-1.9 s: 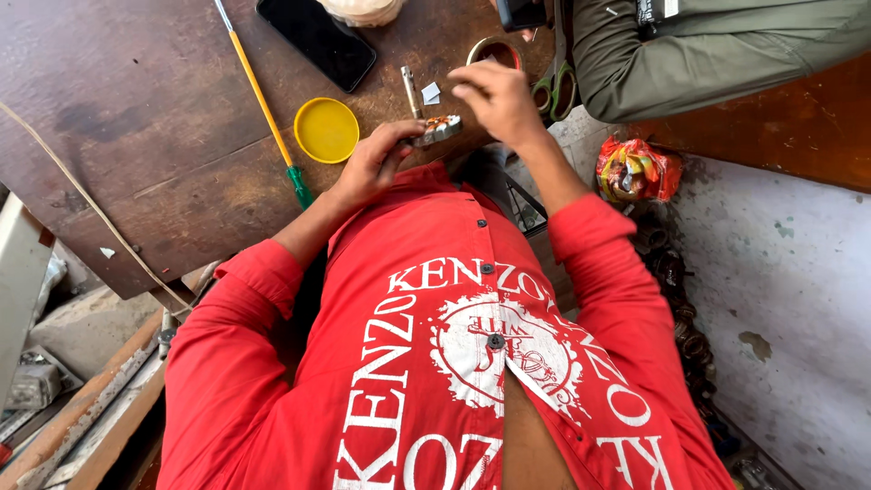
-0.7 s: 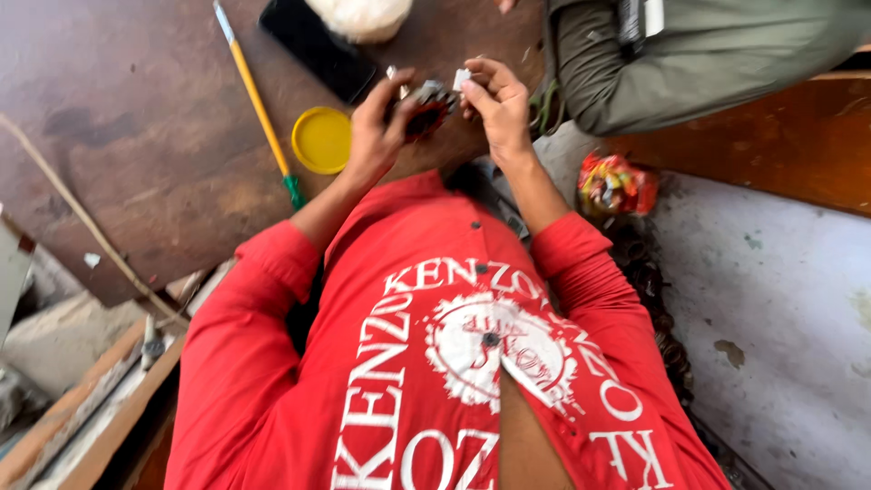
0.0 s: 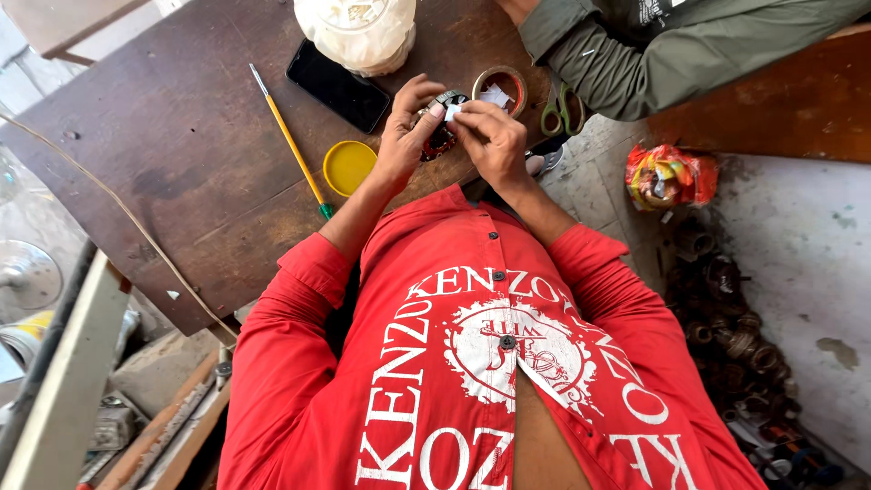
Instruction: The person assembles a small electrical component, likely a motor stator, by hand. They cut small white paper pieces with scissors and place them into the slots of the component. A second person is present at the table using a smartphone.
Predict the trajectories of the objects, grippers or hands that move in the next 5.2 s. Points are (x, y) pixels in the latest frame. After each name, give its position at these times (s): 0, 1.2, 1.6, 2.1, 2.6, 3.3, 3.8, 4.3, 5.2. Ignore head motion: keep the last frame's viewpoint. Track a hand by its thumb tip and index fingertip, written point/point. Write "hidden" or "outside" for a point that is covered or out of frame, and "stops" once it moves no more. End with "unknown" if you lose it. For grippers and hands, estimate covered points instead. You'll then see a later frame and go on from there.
motor stator with copper windings and shaft: (441, 122) (441, 123) (443, 122) (443, 121) (444, 123) (451, 146) (451, 151) (433, 143) (433, 126)
small white paper piece: (397, 114) (397, 114) (397, 114) (397, 114) (397, 114) (397, 114) (397, 114) (439, 107) (446, 130)
left hand: (437, 112)/(440, 97) (429, 120)/(436, 104) (430, 117)/(439, 99) (431, 115)/(439, 97) (432, 118)/(437, 99) (451, 165)/(442, 118) (451, 169)/(438, 121) (418, 145)/(420, 130) (418, 116)/(436, 114)
right hand: (452, 123)/(458, 112) (449, 112)/(454, 110) (449, 109)/(453, 109) (445, 113)/(448, 109) (449, 116)/(453, 107) (461, 152)/(461, 127) (457, 153)/(455, 131) (451, 114)/(456, 95) (447, 138)/(450, 127)

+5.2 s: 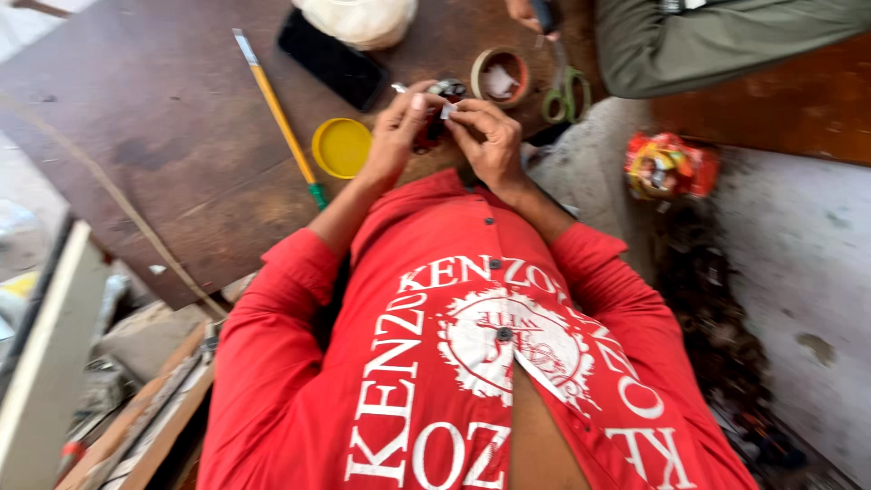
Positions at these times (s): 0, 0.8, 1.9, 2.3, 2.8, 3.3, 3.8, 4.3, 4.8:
motor stator with copper windings and shaft: (435, 112) (430, 119) (453, 137) (461, 146) (461, 146) (454, 122) (430, 112) (435, 108) (440, 121)
green-handled scissors: (565, 75) (565, 75) (565, 75) (565, 75) (565, 75) (565, 75) (565, 75) (565, 75) (551, 101)
small white paper piece: hidden hidden hidden hidden hidden hidden hidden (446, 115) (431, 90)
left hand: (419, 101)/(439, 100) (422, 110)/(434, 92) (440, 145)/(446, 116) (454, 165)/(449, 118) (453, 168)/(450, 123) (434, 134)/(438, 115) (418, 112)/(409, 100) (435, 121)/(434, 93) (424, 96)/(425, 80)
right hand: (449, 124)/(452, 113) (441, 112)/(446, 112) (454, 147)/(460, 112) (467, 153)/(473, 133) (463, 156)/(471, 135) (471, 122)/(489, 88) (480, 81)/(481, 68) (468, 116)/(459, 108) (540, 143)/(578, 90)

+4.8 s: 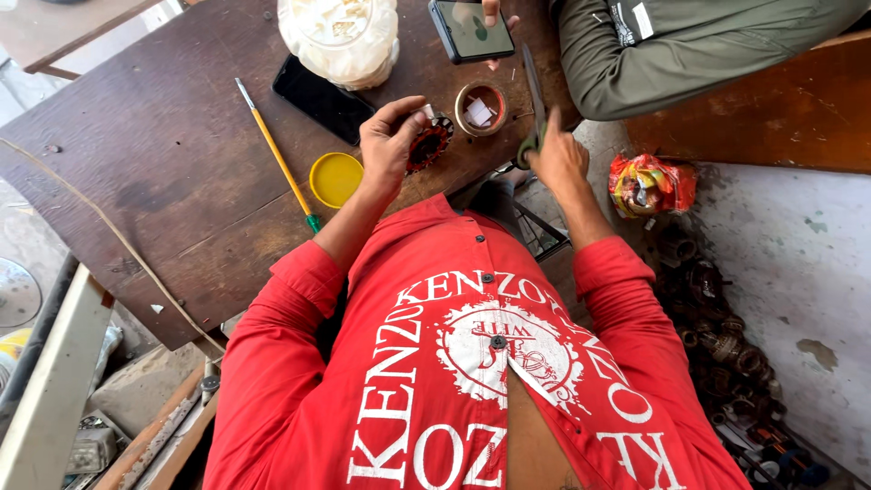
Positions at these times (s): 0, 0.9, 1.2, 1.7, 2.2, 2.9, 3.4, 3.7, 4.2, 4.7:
green-handled scissors: (539, 120) (462, 161) (463, 163) (493, 135) (539, 105) stops
small white paper piece: (427, 112) (445, 117) (446, 119) (445, 126) (457, 146) (443, 142) (433, 139) (426, 129) (432, 136) (434, 131)
left hand: (421, 117)/(421, 103) (435, 121)/(437, 114) (436, 121)/(439, 115) (438, 130)/(438, 121) (450, 150)/(450, 144) (445, 147)/(449, 139) (416, 133)/(424, 119) stops
right hand: (531, 159)/(563, 109) (446, 203)/(456, 129) (448, 206)/(457, 131) (485, 172)/(507, 112) (466, 152)/(456, 138) (461, 146)/(461, 143) (436, 144)/(437, 138) (433, 130)/(438, 128) (437, 140)/(437, 134) (436, 143)/(439, 134)

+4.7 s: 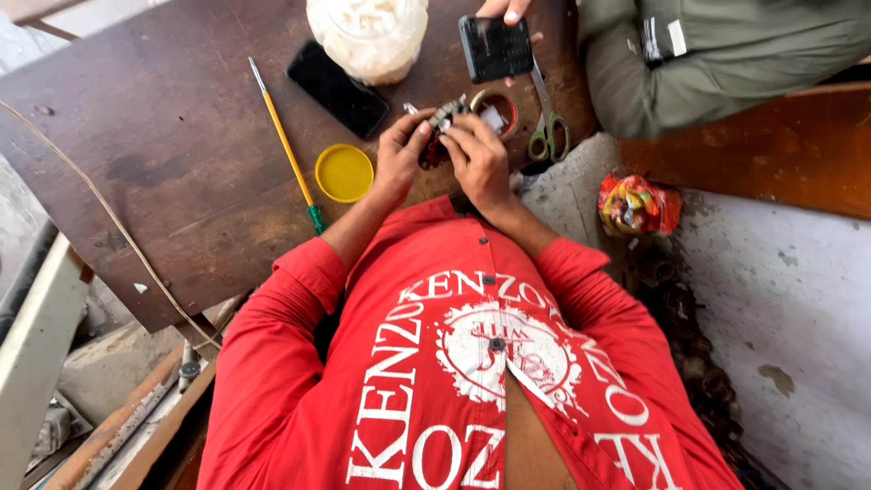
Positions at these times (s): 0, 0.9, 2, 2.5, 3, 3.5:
motor stator with copper windings and shaft: (440, 131) (459, 161) (441, 128) (432, 99) (411, 106) (411, 106)
small white paper piece: hidden hidden (484, 119) (485, 110) (473, 140) (455, 145)
left hand: (426, 126)/(436, 115) (457, 193)/(459, 136) (423, 132)/(425, 114) (416, 91)/(418, 76) (458, 150)/(450, 124) (457, 147)/(460, 137)
right hand: (446, 137)/(449, 129) (469, 175)/(475, 148) (494, 120)/(501, 105) (482, 112)/(495, 102) (480, 137)/(484, 138) (537, 126)/(562, 96)

